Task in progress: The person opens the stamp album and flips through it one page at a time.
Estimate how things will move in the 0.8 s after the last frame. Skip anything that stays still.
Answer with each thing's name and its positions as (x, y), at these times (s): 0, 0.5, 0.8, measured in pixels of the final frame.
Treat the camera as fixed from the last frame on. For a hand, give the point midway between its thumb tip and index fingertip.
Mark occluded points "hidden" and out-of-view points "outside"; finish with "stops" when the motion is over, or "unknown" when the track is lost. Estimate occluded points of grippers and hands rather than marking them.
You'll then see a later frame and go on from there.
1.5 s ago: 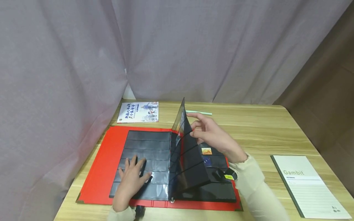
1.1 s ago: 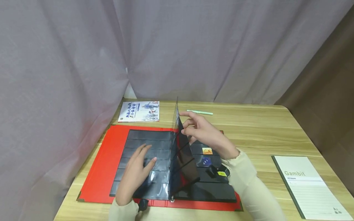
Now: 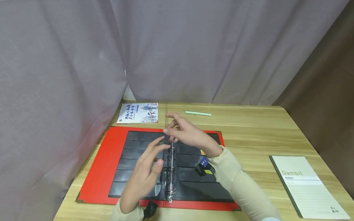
black stamp page with orange and pale stamps: (166, 153) (160, 154) (157, 154)
left hand: (172, 151) (155, 149) (148, 150)
right hand: (171, 122) (195, 125) (201, 126)

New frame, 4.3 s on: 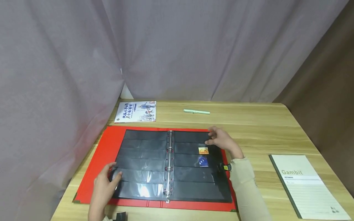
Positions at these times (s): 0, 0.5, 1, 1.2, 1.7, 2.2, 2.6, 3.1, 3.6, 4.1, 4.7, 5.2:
left hand: (125, 167) (129, 168) (132, 165) (136, 162) (152, 160) (159, 162) (160, 167) stops
right hand: (212, 136) (212, 140) (211, 141) (212, 141) (213, 142) (213, 143) (213, 143) (213, 144) (212, 144) (215, 140) (224, 143) (227, 149)

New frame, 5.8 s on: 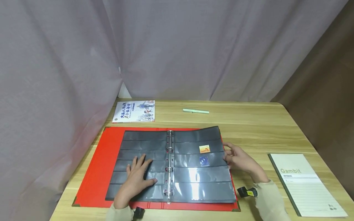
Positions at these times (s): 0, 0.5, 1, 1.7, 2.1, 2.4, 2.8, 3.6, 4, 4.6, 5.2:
black stamp page with orange and dark blue stamps: (199, 163) (200, 161) (199, 159) (198, 157) (196, 156) (193, 154) (189, 154) (179, 154) (172, 155) (169, 155) (158, 158)
right hand: (228, 150) (228, 143) (226, 138) (221, 130) (213, 126) (208, 124) (201, 123) (188, 122) (180, 120) (173, 120) (178, 123)

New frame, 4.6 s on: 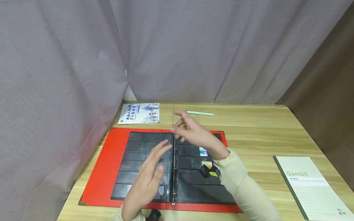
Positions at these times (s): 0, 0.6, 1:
black stamp page with orange and dark blue stamps: (174, 155) (164, 157) (157, 157)
left hand: (174, 153) (162, 157) (153, 158)
right hand: (178, 120) (183, 123) (192, 127)

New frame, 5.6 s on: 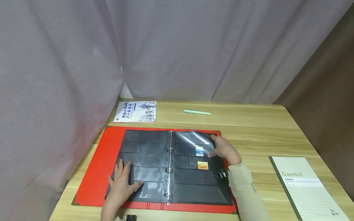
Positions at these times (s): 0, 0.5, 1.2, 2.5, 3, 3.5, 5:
black stamp page with light blue and orange stamps: (199, 166) (199, 167) (199, 166) (200, 163) (199, 161) (198, 160) (183, 156)
left hand: (143, 171) (146, 174) (146, 174) (146, 174) (145, 173) (145, 174) (156, 156)
right hand: (215, 146) (216, 146) (227, 143) (229, 151) (227, 147) (225, 144) (193, 130)

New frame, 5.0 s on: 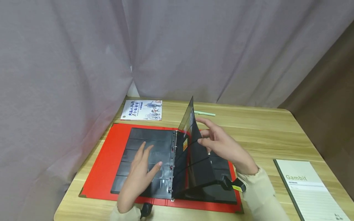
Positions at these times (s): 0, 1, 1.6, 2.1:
black stamp page with light blue and orange stamps: (191, 153) (178, 154) (173, 154) (167, 154)
left hand: (163, 154) (183, 154) (182, 160) (171, 159)
right hand: (201, 129) (182, 128) (178, 131) (195, 137)

